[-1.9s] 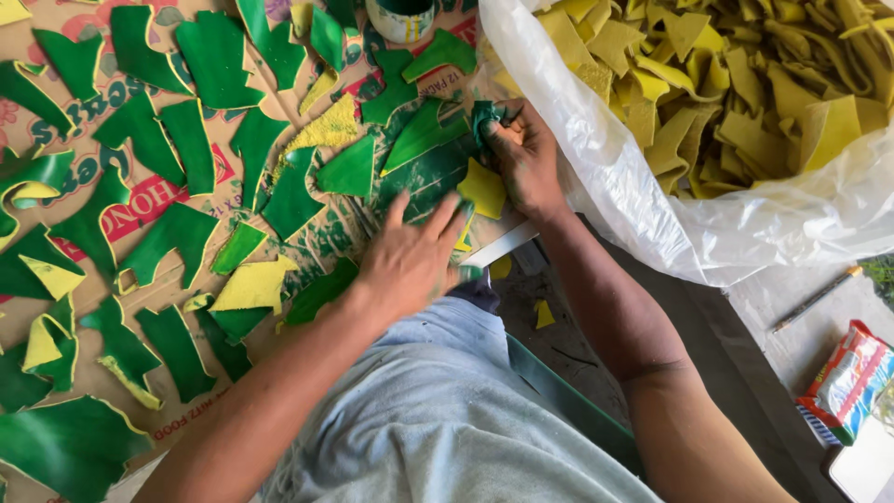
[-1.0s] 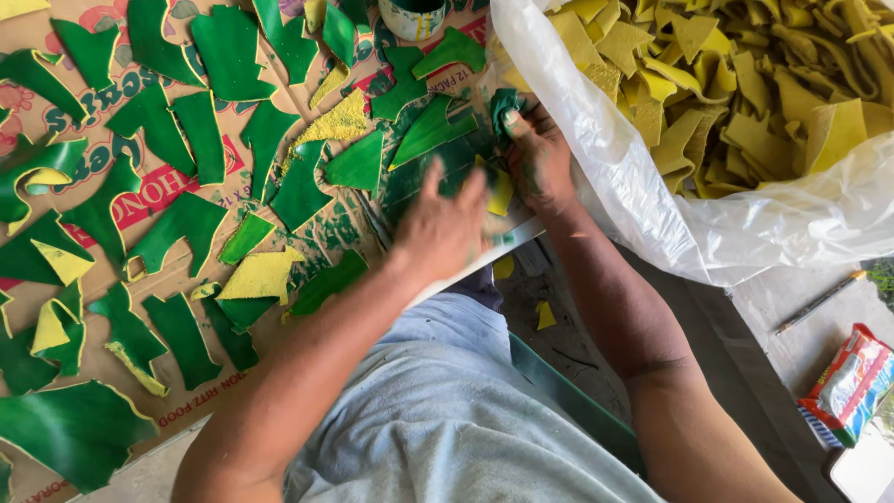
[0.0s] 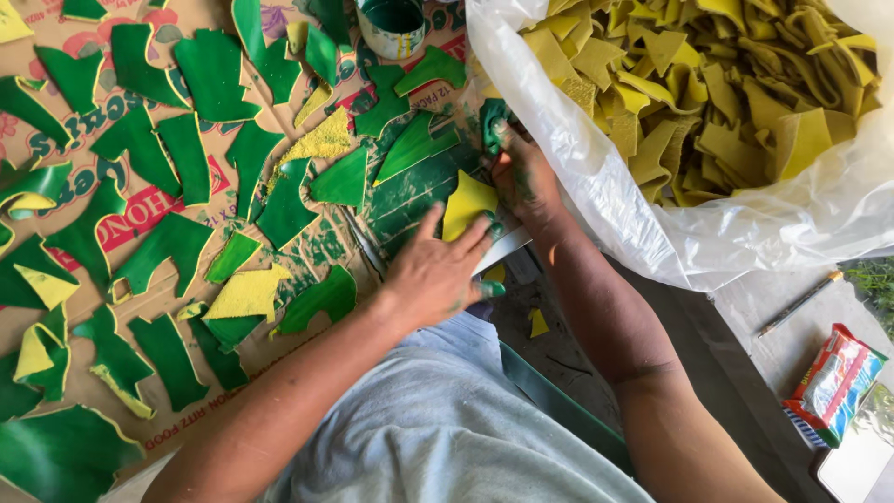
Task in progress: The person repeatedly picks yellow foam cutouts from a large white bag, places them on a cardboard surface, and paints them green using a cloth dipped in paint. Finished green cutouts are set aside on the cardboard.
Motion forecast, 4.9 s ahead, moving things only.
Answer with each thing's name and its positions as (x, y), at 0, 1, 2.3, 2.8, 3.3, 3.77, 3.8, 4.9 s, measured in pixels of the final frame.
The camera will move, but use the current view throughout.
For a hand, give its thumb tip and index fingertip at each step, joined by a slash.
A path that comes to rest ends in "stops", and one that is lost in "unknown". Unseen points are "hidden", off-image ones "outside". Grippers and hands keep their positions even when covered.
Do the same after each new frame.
green paint-soaked cloth: (493, 123) (520, 126) (494, 124) (505, 119) (501, 121) (527, 118) (527, 118) outside
angular notched foam cutout: (468, 205) (549, 337) (480, 202) (484, 195) (496, 197) (524, 286) (521, 292) (470, 199)
left hand: (489, 283)/(486, 224) (498, 321)/(494, 323) (457, 243)/(459, 235) (473, 228)/(499, 205) (466, 232)/(477, 210) (479, 267)/(481, 267) (480, 281)/(482, 282) (432, 253)/(440, 225)
right hand: (501, 120)/(497, 101) (534, 120)/(523, 108) (504, 123)/(500, 105) (516, 117)/(507, 104) (506, 128)/(504, 113) (533, 117)/(523, 102) (537, 117)/(525, 102) outside

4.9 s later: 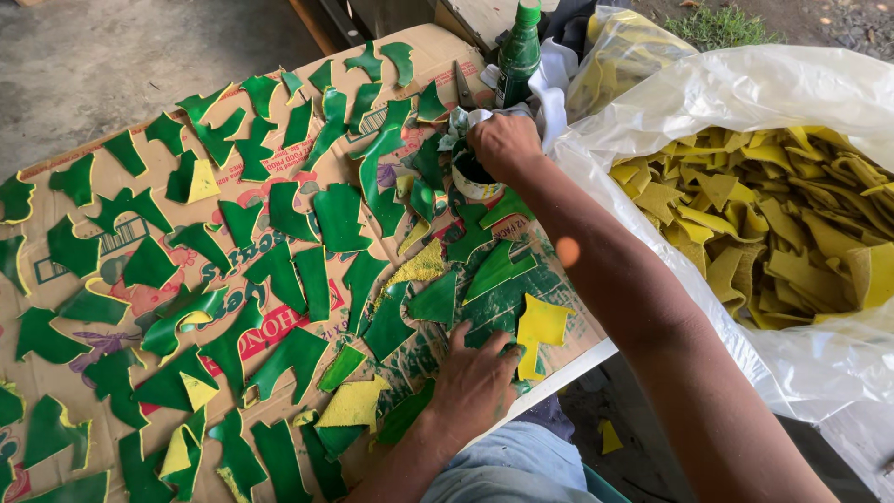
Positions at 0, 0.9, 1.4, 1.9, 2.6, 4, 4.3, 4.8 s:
green paint-soaked cloth: (472, 144) (528, 326) (525, 316) (518, 322) (515, 340) (538, 338) (549, 300) (521, 309)
angular notched foam cutout: (539, 328) (515, 329) (519, 334) (511, 343) (521, 318) (525, 324) (520, 320) (515, 346)
left hand: (507, 380)/(513, 353) (490, 375)/(496, 349) (493, 374)/(490, 327) (483, 337)/(496, 327) (487, 338)/(500, 316) (498, 361)/(503, 346) stops
right hand: (482, 145)/(483, 151) (527, 323)/(522, 311) (529, 329)/(525, 318) (530, 337)/(521, 324) (534, 356)/(525, 345) (541, 335)/(534, 317) (543, 309)/(542, 294) (525, 312)/(519, 298)

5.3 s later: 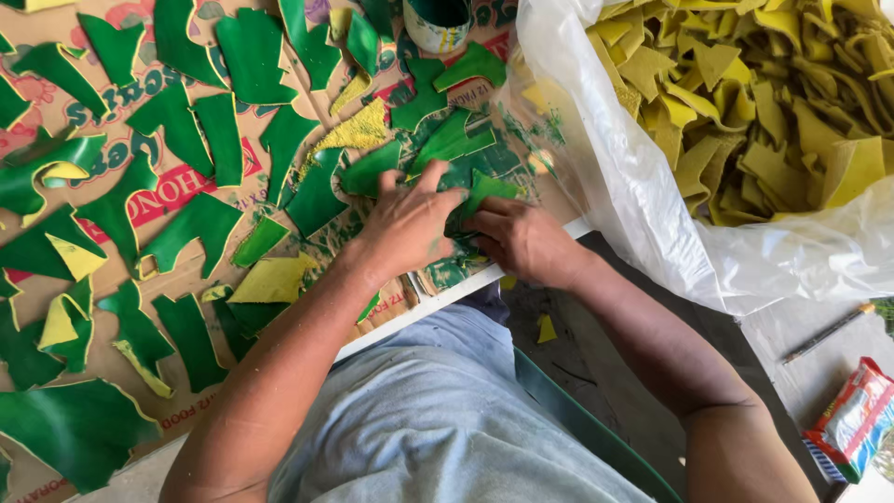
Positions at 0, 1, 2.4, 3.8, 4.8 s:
green paint-soaked cloth: (467, 232) (505, 264) (499, 201) (462, 224) (485, 193)
left hand: (441, 244)/(455, 191) (437, 251)/(448, 178) (433, 240)/(441, 209) (433, 236)/(437, 218) (429, 230)/(433, 209)
right hand: (476, 234)/(467, 215) (518, 265)/(506, 254) (515, 194)/(509, 181) (481, 231)/(470, 217) (478, 210)/(473, 193)

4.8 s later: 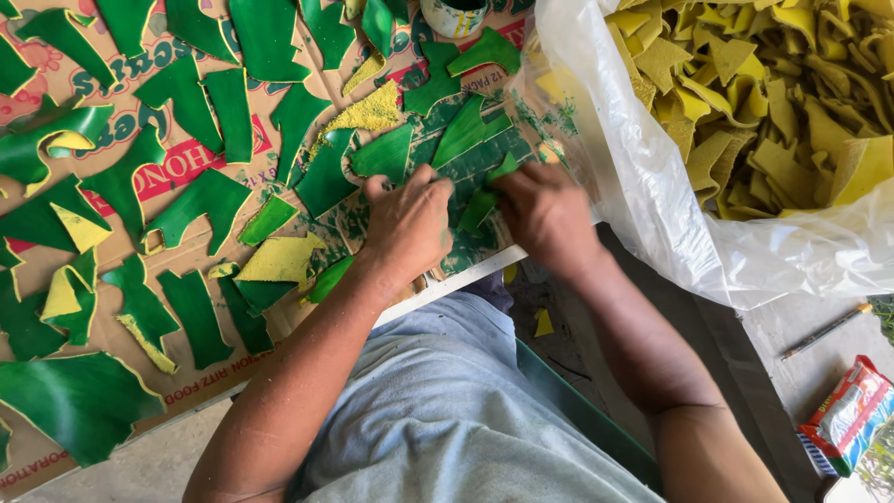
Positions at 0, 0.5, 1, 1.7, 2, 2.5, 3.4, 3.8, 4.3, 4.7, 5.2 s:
green paint-soaked cloth: (499, 193) (534, 184) (478, 219) (552, 178) (576, 186) (496, 191) (555, 199) (580, 189) (569, 178) (539, 181) (538, 195)
angular notched foam cutout: (485, 198) (485, 198) (485, 198) (485, 198) (485, 198) (485, 198) (485, 198) (485, 198) (470, 206) (404, 229) (398, 223)
left hand: (439, 227)/(445, 206) (441, 220)/(446, 217) (438, 218)/(443, 215) (432, 214)/(439, 214) (435, 222)/(438, 214) (433, 213)/(441, 209) (437, 232)/(440, 217) (490, 250)/(478, 233) (425, 230)/(407, 200) (361, 256)/(349, 228) (572, 157)/(601, 111)
right hand: (491, 209)/(487, 192) (524, 177)/(523, 167) (487, 215)/(489, 210) (532, 206)/(537, 200) (555, 204)/(554, 190) (505, 195)/(501, 185) (547, 211)/(546, 196) (571, 200)/(576, 183) (568, 193)/(573, 179) (538, 192)/(544, 175) (537, 203)/(533, 188)

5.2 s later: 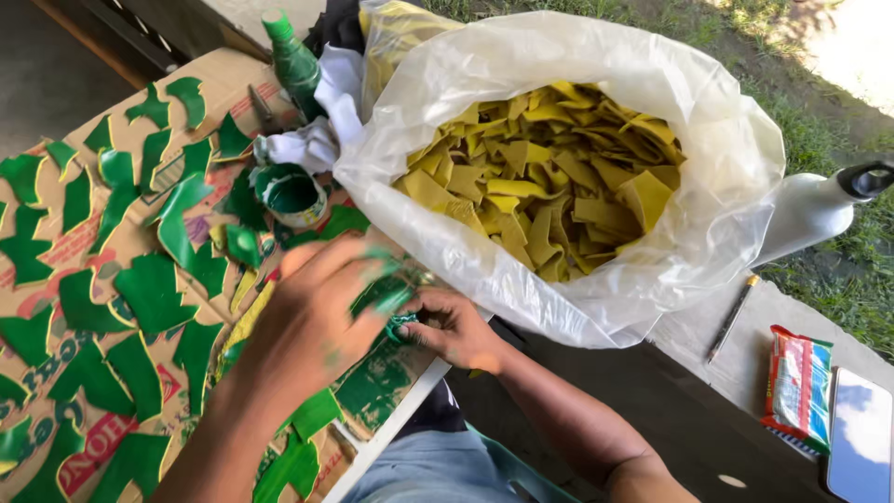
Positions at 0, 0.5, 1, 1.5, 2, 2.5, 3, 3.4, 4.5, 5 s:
green paint-soaked cloth: (402, 327) (462, 250) (459, 261) (456, 271) (457, 258) (458, 244) (396, 238) (390, 244) (399, 236) (397, 237)
long narrow foam strip: hidden hidden hidden hidden (455, 268) (409, 350) (417, 331) (413, 347) (410, 316) (408, 309)
left hand: (371, 312)/(373, 274) (477, 101)/(470, 83) (567, 171)/(577, 152) (546, 115)/(546, 109) (390, 298)/(386, 255) (413, 297)/(402, 262) (426, 374)/(412, 324) (426, 361)/(408, 311) (429, 376)/(426, 339) (408, 364)/(411, 330)
right hand: (403, 334)/(396, 323) (467, 258)/(461, 251) (469, 277)/(464, 266) (465, 274)/(457, 264) (463, 274)/(459, 266) (465, 250)/(457, 240) (405, 242)/(400, 238) (399, 242)/(393, 240) (401, 236)/(398, 235) (397, 235)/(395, 234)

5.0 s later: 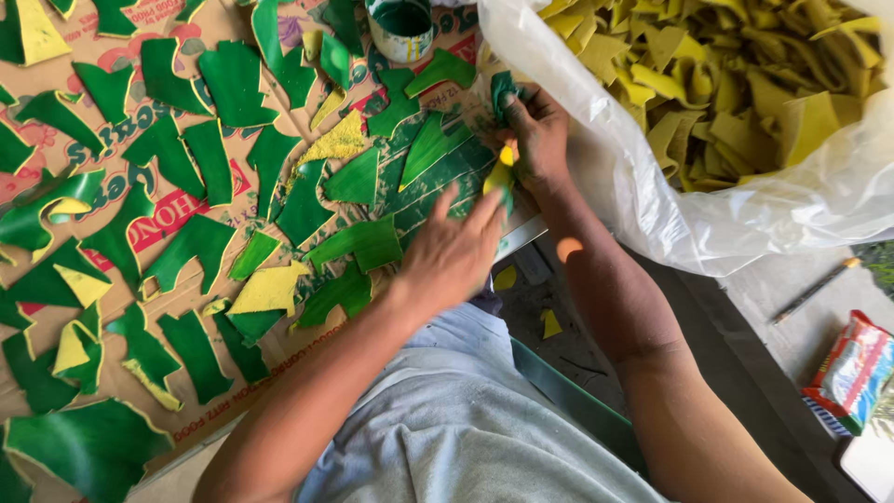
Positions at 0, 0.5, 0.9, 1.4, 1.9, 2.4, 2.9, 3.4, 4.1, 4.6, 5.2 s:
green paint-soaked cloth: (503, 96) (507, 92) (470, 134) (508, 109) (480, 113) (392, 8) (406, 53) (473, 156) (470, 165) (446, 210) (440, 211)
long narrow foam strip: (499, 179) (496, 195) (479, 234) (502, 168) (484, 196) (461, 181) (451, 172) (445, 189) (448, 189) (459, 167) (466, 170)
left hand: (482, 236)/(494, 203) (470, 235)/(477, 215) (463, 236)/(466, 233) (491, 234)/(492, 191) (473, 234)/(477, 226) (424, 225)/(448, 200) (418, 222)/(439, 199) (412, 230)/(439, 203) (415, 241)/(417, 218) (396, 207)/(414, 194) (428, 182)/(437, 187)
right hand: (505, 94)/(501, 92) (512, 91)/(508, 86) (475, 141)/(476, 133) (510, 120)/(506, 111) (483, 102)/(478, 89) (405, 4)/(403, 3) (423, 68)/(422, 47) (476, 156)/(480, 153) (462, 177)/(465, 170) (460, 219)/(449, 205) (457, 237)/(443, 225)

